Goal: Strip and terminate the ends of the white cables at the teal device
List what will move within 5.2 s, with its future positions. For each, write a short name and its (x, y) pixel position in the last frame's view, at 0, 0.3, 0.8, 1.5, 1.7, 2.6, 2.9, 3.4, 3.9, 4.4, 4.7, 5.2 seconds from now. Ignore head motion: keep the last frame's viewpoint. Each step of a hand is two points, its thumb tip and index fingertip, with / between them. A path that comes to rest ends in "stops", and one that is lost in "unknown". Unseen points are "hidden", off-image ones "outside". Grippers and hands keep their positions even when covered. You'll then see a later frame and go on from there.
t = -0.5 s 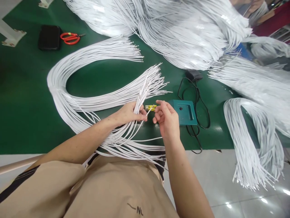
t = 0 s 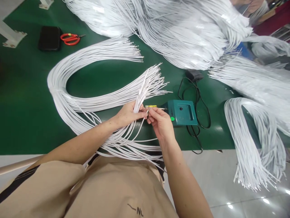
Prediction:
left hand: (148, 115)/(141, 112) (148, 117)/(143, 113) (148, 115)/(147, 109) (146, 113)/(147, 105) (146, 112)/(146, 104) (144, 112)/(144, 104) (146, 114)/(146, 106) (146, 117)/(145, 109) (147, 115)/(142, 109) (149, 115)/(142, 110) (148, 115)/(143, 108) (147, 114)/(146, 111)
right hand: (150, 109)/(149, 112) (151, 102)/(151, 110) (151, 108)/(149, 110) (158, 109)/(156, 108) (159, 109)/(156, 110) (162, 107)/(161, 100) (133, 136)/(134, 139) (145, 107)/(148, 111) (149, 106)/(149, 110) (150, 102)/(149, 110) (152, 106)/(148, 107) (148, 109)/(149, 111)

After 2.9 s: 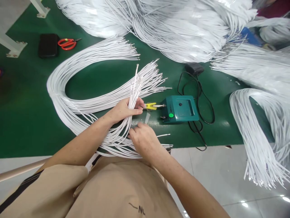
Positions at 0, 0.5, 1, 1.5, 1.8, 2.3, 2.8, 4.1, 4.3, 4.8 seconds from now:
left hand: (143, 112)/(143, 103) (143, 115)/(142, 107) (144, 112)/(138, 107) (145, 113)/(139, 108) (145, 112)/(140, 106) (144, 112)/(143, 109) (144, 113)/(146, 104) (143, 112)/(143, 104) stops
right hand: (131, 135)/(133, 138) (141, 104)/(145, 109) (145, 103)/(145, 107) (145, 98)/(144, 107) (147, 102)/(144, 105) (144, 106)/(145, 108) (144, 106)/(144, 109) (156, 105)/(154, 99) (166, 100)/(168, 90) (132, 129)/(132, 131)

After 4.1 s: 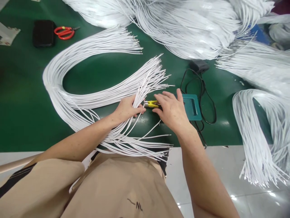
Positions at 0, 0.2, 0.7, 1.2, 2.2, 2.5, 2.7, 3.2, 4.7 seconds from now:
left hand: (145, 110)/(145, 102) (146, 110)/(145, 101) (145, 109)/(144, 103) (145, 111)/(144, 103) (147, 109)/(140, 106) (147, 108)/(143, 104) (147, 108)/(149, 100) stops
right hand: (159, 103)/(157, 97) (170, 98)/(172, 88) (133, 127)/(133, 129) (150, 99)/(150, 102) (149, 97)/(150, 106) (151, 100)/(149, 104) (150, 102)/(149, 106) (147, 105)/(146, 103) (148, 104)/(147, 107)

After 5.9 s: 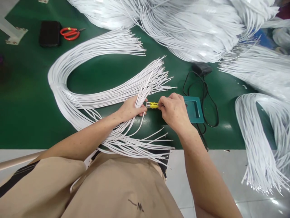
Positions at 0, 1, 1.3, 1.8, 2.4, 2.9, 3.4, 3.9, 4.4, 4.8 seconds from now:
right hand: (163, 105)/(160, 107) (136, 137)/(136, 140) (152, 97)/(153, 99) (152, 94)/(152, 98) (148, 98)/(149, 102) (151, 93)/(148, 99) (154, 99)/(150, 102) (152, 105)/(154, 108) (153, 106)/(151, 108) (161, 107)/(158, 106)

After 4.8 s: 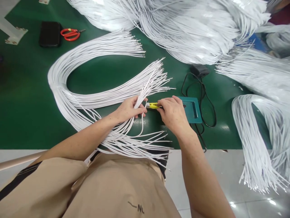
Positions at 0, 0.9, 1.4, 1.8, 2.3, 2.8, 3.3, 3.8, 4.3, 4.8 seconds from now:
bunch of white cables: (132, 117) (132, 116) (132, 115) (133, 116) (140, 125) (142, 132) (139, 133) (137, 126) (135, 126) (132, 122)
left hand: (147, 110)/(147, 101) (146, 110)/(146, 101) (148, 109)/(147, 105) (148, 110)/(147, 107) (157, 124)/(155, 120) (160, 131)/(151, 125) (160, 131)/(150, 125) (155, 124)/(148, 119) (150, 123)/(145, 117) (145, 119)/(140, 114)
right hand: (160, 107)/(157, 107) (170, 101)/(170, 92) (137, 136)/(134, 140) (146, 129)/(146, 135) (155, 134)/(149, 133) (162, 128)/(160, 127) (162, 128)/(161, 125) (163, 119)/(160, 119) (160, 111)/(157, 120) (160, 111)/(154, 116)

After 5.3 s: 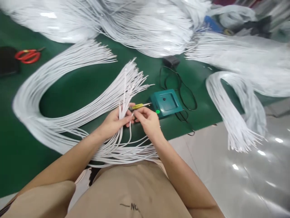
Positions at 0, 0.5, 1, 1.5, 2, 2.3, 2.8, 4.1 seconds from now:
bunch of white cables: (121, 126) (118, 126) (118, 124) (117, 121) (118, 121) (117, 120) (117, 120) (118, 125)
yellow clip: (137, 107) (137, 107) (133, 105) (131, 106) (127, 107) stops
left hand: (133, 117)/(133, 106) (132, 115)/(134, 105) (130, 114)/(131, 106) (129, 110)/(128, 103) (129, 112)/(129, 105) (128, 112)/(127, 104) (128, 109)/(130, 105) (132, 116)/(124, 113)
right hand: (133, 112)/(134, 114) (134, 105)/(131, 109) (134, 109)/(133, 110) (142, 104)/(140, 107) (144, 101)/(144, 96) (148, 98)/(149, 89) (126, 141)/(126, 146) (129, 107)/(132, 109)

